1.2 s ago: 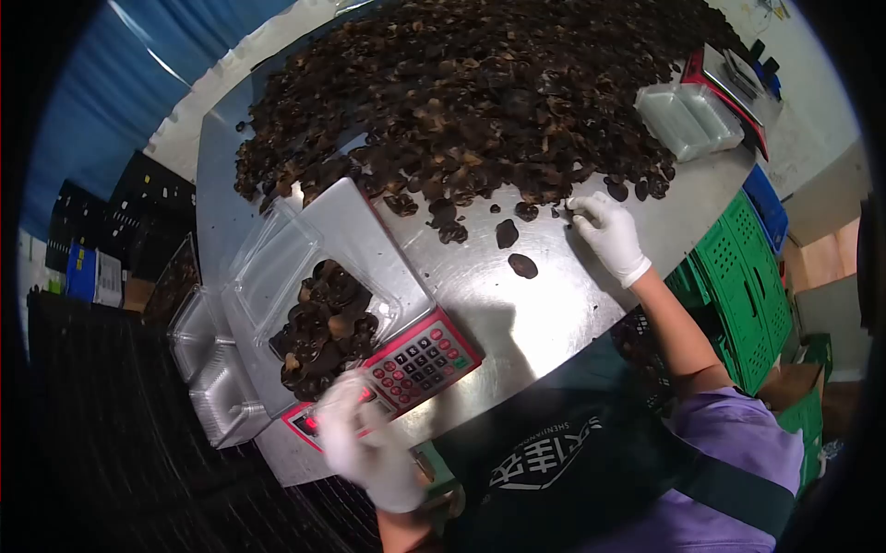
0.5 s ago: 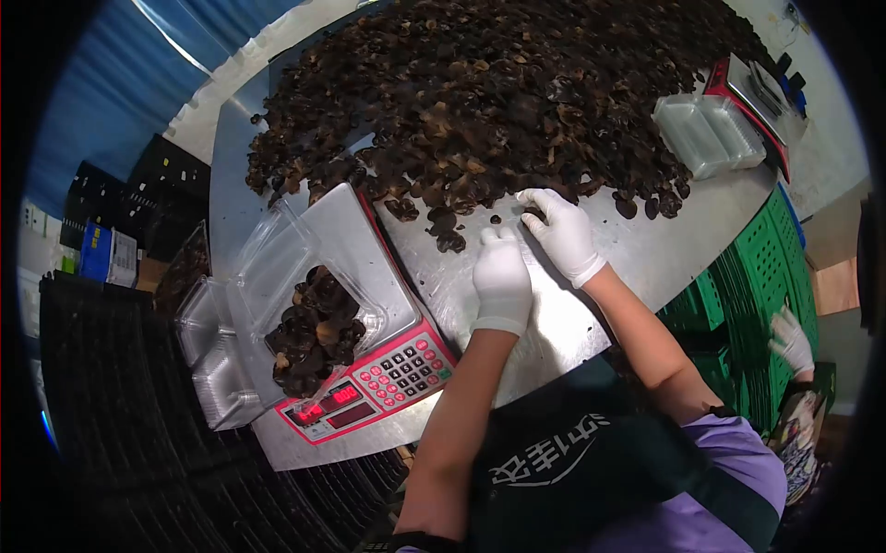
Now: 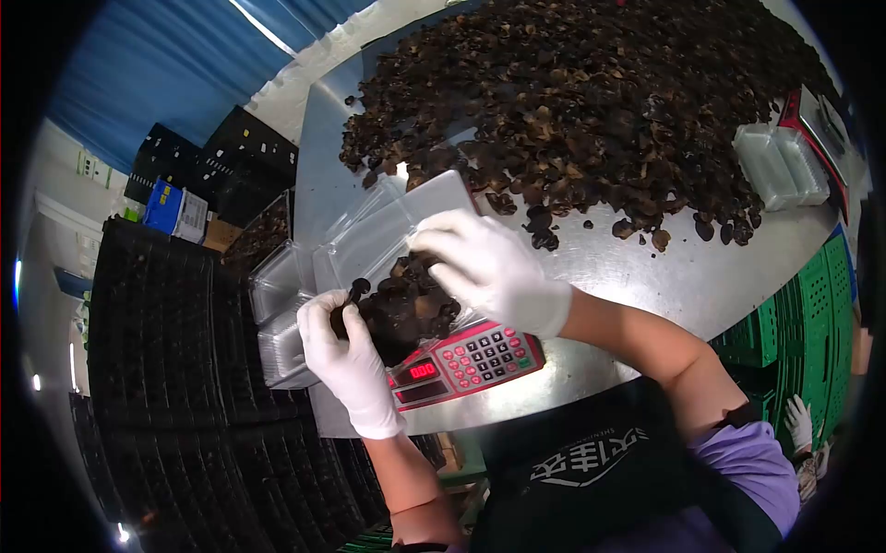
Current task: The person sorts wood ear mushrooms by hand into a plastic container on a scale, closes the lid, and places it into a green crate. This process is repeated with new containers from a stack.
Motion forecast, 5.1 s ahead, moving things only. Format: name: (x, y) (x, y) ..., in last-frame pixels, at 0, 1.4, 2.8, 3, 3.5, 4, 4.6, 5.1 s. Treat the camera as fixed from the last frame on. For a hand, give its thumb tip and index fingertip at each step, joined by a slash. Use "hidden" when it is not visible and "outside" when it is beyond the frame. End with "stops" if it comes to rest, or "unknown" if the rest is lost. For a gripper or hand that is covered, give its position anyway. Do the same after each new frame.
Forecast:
small handful of wood ear mushrooms: hidden hidden hidden hidden (526, 189) (590, 180) (399, 276) (382, 271)
left hand: (346, 308)/(345, 299) (378, 319)/(361, 314) (315, 390)/(304, 373) (304, 313)/(300, 293) (325, 384)/(317, 365) (338, 368)/(331, 348) (329, 336)/(305, 313) (299, 270)/(308, 263)
right hand: (438, 269)/(417, 245) (521, 307)/(502, 275) (515, 296)/(501, 281) (549, 269)/(540, 254) (534, 201)/(523, 195) (600, 178)/(572, 160) (420, 280)/(400, 269) (422, 294)/(399, 278)

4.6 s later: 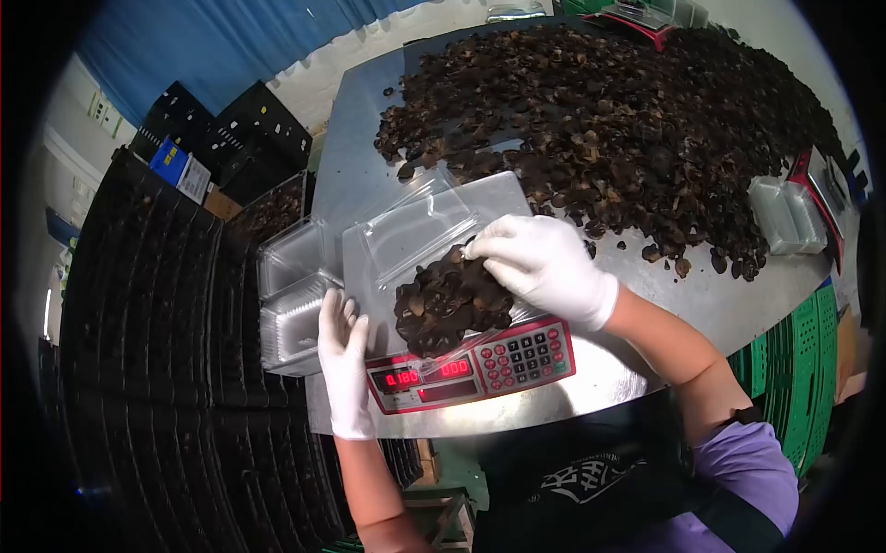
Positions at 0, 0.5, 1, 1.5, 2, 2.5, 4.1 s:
clear plastic clamshell container: (438, 274) (426, 264) (454, 288) (453, 313) (390, 427) (360, 528) outside
left hand: (362, 319)/(335, 291) (337, 243)/(345, 237) (417, 348)/(371, 325) (423, 390)/(396, 354) (397, 524)/(350, 498) outside outside
right hand: (495, 266)/(474, 251) (501, 279)/(482, 258) (538, 288)/(534, 296) (541, 319)/(538, 309) (465, 418)/(453, 403) (399, 529)/(394, 523) (423, 496)/(420, 498)

